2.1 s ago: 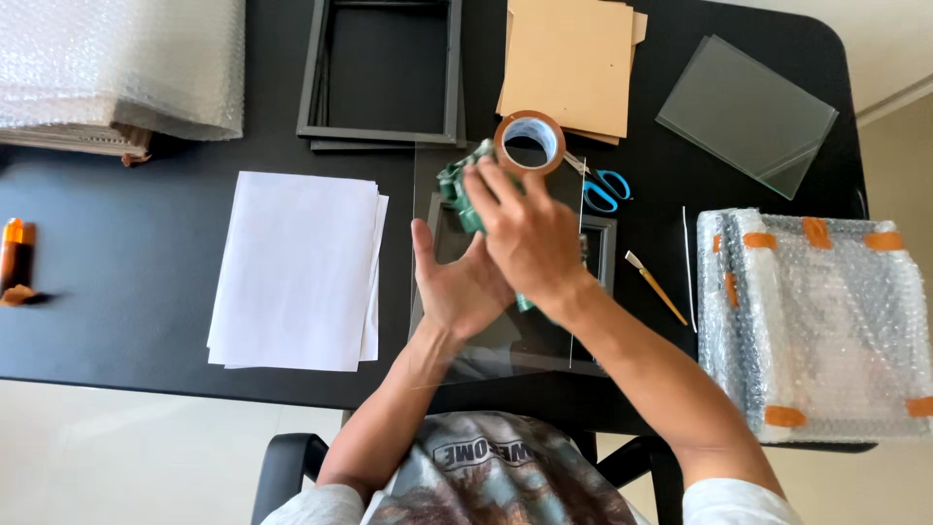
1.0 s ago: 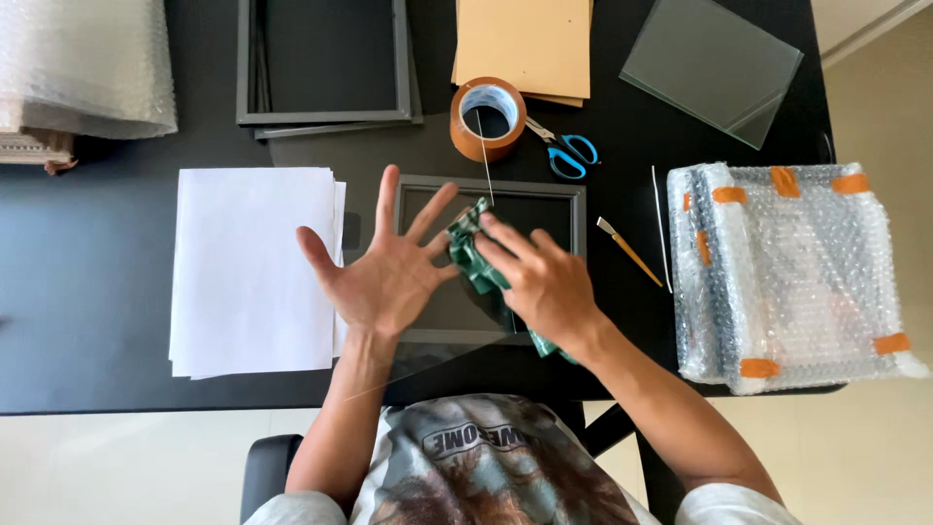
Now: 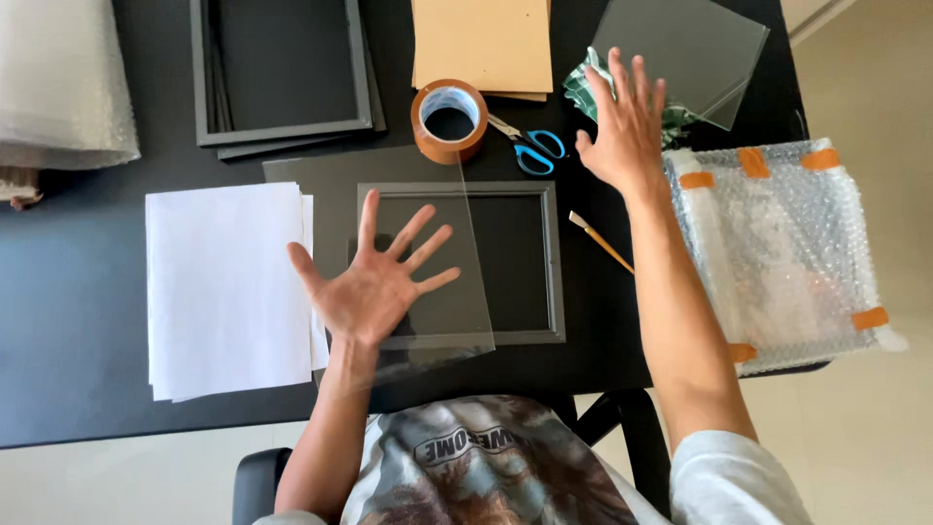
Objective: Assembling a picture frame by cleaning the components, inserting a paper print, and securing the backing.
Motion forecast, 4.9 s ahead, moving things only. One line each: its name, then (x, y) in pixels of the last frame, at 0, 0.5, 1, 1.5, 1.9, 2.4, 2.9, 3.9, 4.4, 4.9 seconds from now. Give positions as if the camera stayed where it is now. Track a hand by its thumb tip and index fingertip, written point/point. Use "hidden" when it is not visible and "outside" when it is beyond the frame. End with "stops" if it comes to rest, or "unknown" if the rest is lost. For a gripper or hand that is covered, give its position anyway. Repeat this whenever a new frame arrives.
clear glass pane: (383, 262) (435, 271) (480, 229) (467, 245) (506, 258) (485, 245) (473, 257) (463, 267) stops
left hand: (289, 248)/(377, 192) (359, 218)/(464, 208) (300, 236)/(400, 217) (394, 266)/(395, 236) (406, 294)/(399, 253) (391, 279)/(370, 245) (371, 294)/(358, 272) (403, 352)/(381, 318) (401, 339)/(390, 325) (400, 344)/(393, 332)
right hand: (581, 135)/(591, 68) (541, 196)/(526, 187) (615, 243)/(606, 231) (586, 297)/(585, 278) (617, 320)/(618, 299) (588, 291)/(590, 277) (572, 293)/(576, 281) (556, 291)/(560, 276) (551, 289)/(558, 276) (544, 298)/(559, 272)

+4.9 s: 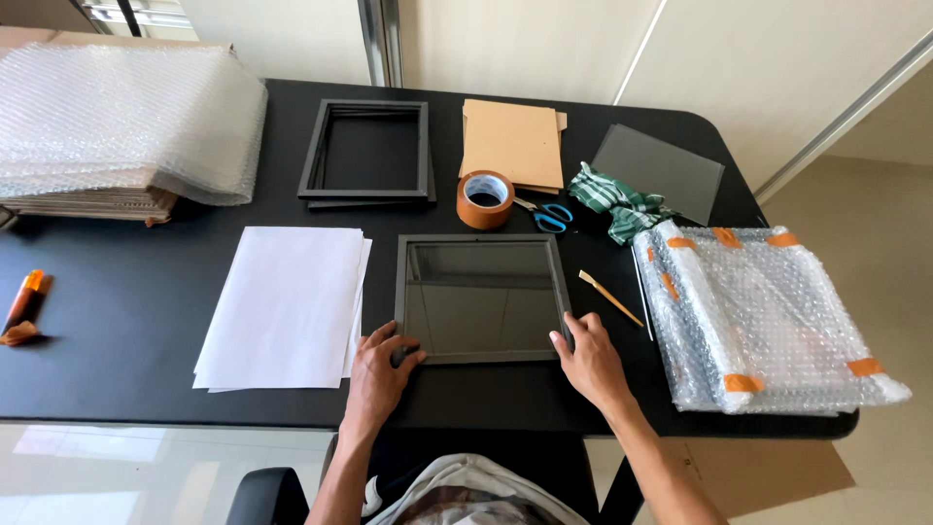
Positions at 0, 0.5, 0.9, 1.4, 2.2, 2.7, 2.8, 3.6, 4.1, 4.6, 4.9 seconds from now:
paper print with white back: (280, 306) (280, 306) (280, 306) (280, 306) (280, 306) (280, 306) (280, 306) (289, 318) (351, 250) (456, 230) (474, 269)
left hand: (425, 354)/(420, 345) (422, 351)/(417, 340) (421, 350)/(416, 338) (425, 349)/(415, 336) (445, 364)/(430, 346) (338, 340)/(309, 319) (332, 344)/(304, 326) (303, 329)/(273, 315) (258, 234)/(254, 231) (366, 223)/(363, 216) (370, 246)/(371, 230)
right hand: (555, 335)/(568, 318) (560, 323)/(566, 305) (556, 324)/(562, 304) (551, 323)/(560, 302) (510, 359)/(530, 350) (443, 346)/(453, 339) (410, 341)/(420, 335) (332, 287)/(309, 292) (366, 218)/(372, 208) (522, 184)/(523, 180) (557, 297)/(540, 278)

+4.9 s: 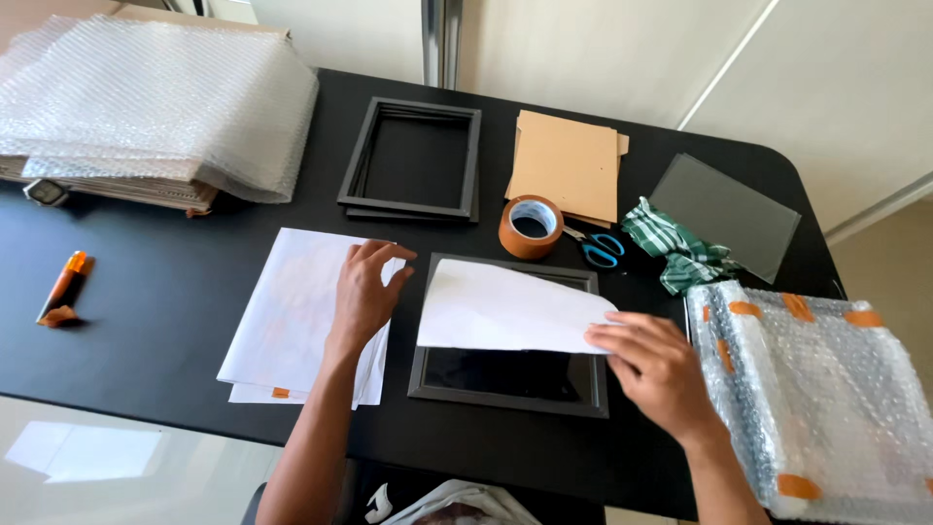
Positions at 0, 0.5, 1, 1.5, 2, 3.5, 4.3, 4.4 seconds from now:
paper print with white back: (513, 309) (527, 347) (518, 331) (519, 331) (514, 328) (520, 324) stops
left hand: (408, 271)/(411, 255) (496, 376)/(497, 347) (472, 358)/(477, 332) (496, 371)/(479, 329) (495, 373)/(476, 328) (530, 368)/(530, 336) (510, 384)/(510, 346) (504, 385)/(499, 344)
right hand: (602, 357)/(586, 337) (586, 404)/(568, 399) (563, 404)/(560, 384) (561, 388)/(569, 356) (543, 387)/(551, 355) (548, 390)/(568, 360) (519, 399)/(530, 365) (518, 401)/(530, 365)

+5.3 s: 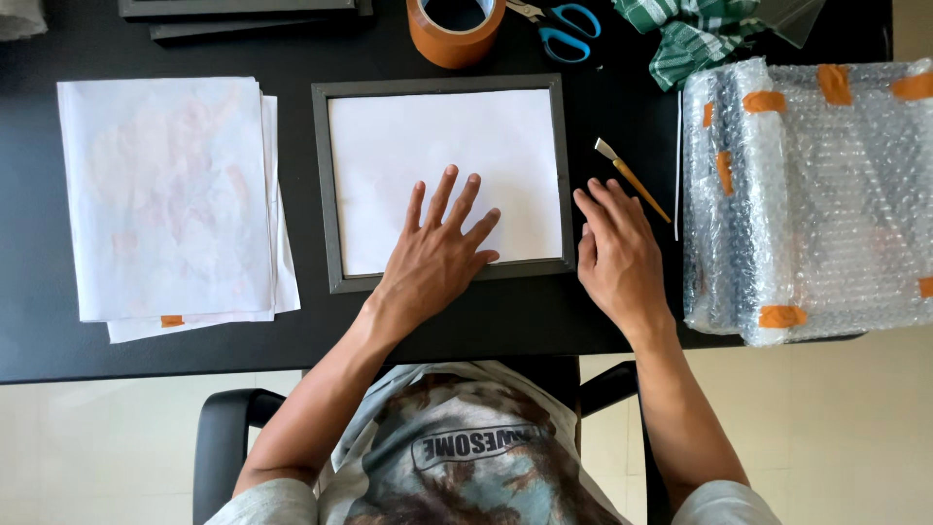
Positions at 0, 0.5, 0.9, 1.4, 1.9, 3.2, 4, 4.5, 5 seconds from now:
green plaid cloth: (688, 32) (688, 32) (688, 32) (688, 32) (688, 32) (688, 32) outside outside outside
brown backing board with stand: outside outside outside outside outside hidden (321, 54) outside outside
left hand: (500, 254)/(499, 218) (442, 239)/(432, 200) (424, 204)/(410, 158) outside outside (144, 1)/outside (224, 87)/(267, 86) (219, 29)/(255, 24) outside
right hand: (588, 227)/(576, 194) (505, 230)/(498, 202) (503, 178)/(497, 140) outside outside (631, 159)/(608, 156) outside outside outside

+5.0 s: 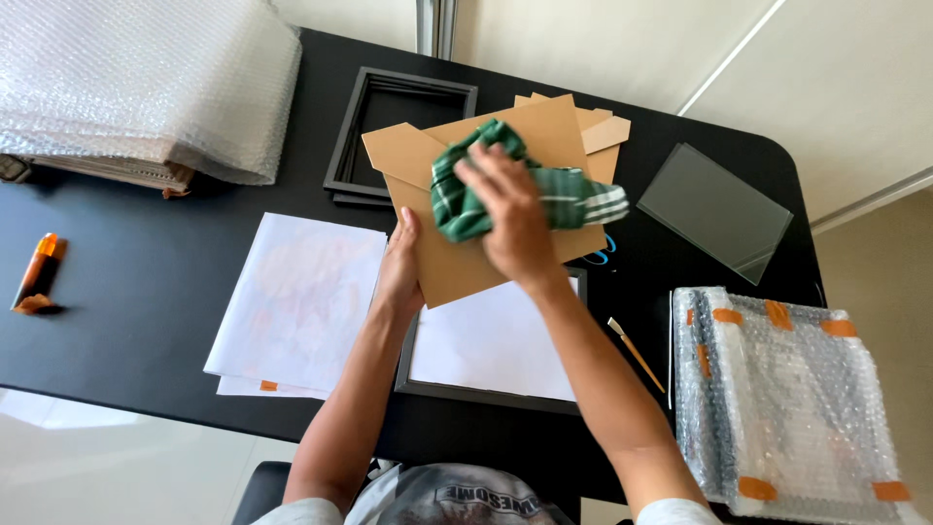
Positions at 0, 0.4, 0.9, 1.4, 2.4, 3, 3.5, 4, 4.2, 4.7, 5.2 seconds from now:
green plaid cloth: (503, 187) (475, 250) (569, 191) (571, 225) (481, 165) (576, 237) (531, 224) (489, 205) (541, 138) (463, 189) (514, 175)
brown backing board with stand: (493, 201) (443, 162) (445, 153) (417, 144) (484, 208) (491, 159) (465, 190) (510, 205) (500, 219) (495, 193) (474, 188)
left hand: (410, 204)/(426, 198) (353, 190)/(393, 183) (364, 211)/(395, 196) (331, 196)/(352, 177) (406, 221)/(411, 202) (393, 193)/(421, 178) (411, 191)/(439, 162) (418, 223)/(452, 227) (412, 222)/(450, 224) (412, 207)/(446, 201) (362, 204)/(413, 197)
right hand: (492, 202)/(455, 164) (439, 272)/(403, 263) (613, 182)/(614, 150) (617, 208)/(620, 193) (495, 208)/(468, 152) (664, 175)/(611, 156) (509, 254)/(529, 217) (460, 270)/(444, 212) (532, 199)/(525, 129) (436, 257)/(413, 211) (522, 235)/(503, 187)

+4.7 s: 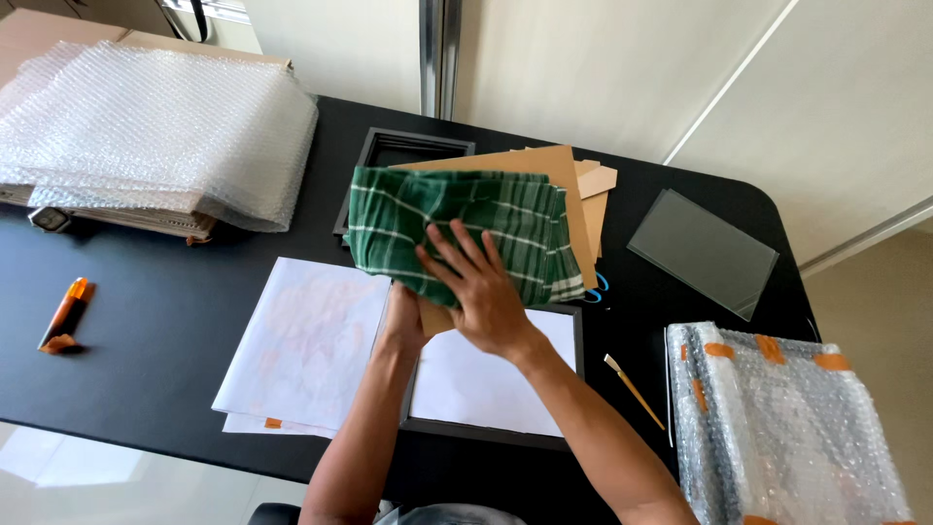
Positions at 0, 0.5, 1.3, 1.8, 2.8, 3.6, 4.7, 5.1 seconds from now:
green plaid cloth: (459, 230) (506, 217) (602, 256) (429, 275) (694, 276) (683, 285) stops
brown backing board with stand: (488, 233) (469, 229) (430, 215) (453, 184) (466, 206) (527, 355) (527, 360) (508, 355)
left hand: (413, 247)/(445, 242) (368, 244)/(414, 238) (319, 228)/(379, 234) (356, 226)/(412, 222) (418, 257)/(399, 240) (459, 378)/(514, 396) (427, 371)/(429, 364) (433, 378)/(434, 370)
right hand: (435, 292)/(413, 250) (515, 272)/(495, 227) (645, 253)/(637, 262) (416, 332)/(398, 296) (719, 247)/(732, 250) (691, 347)/(610, 342) (589, 419)/(600, 407) (567, 411)/(579, 401)

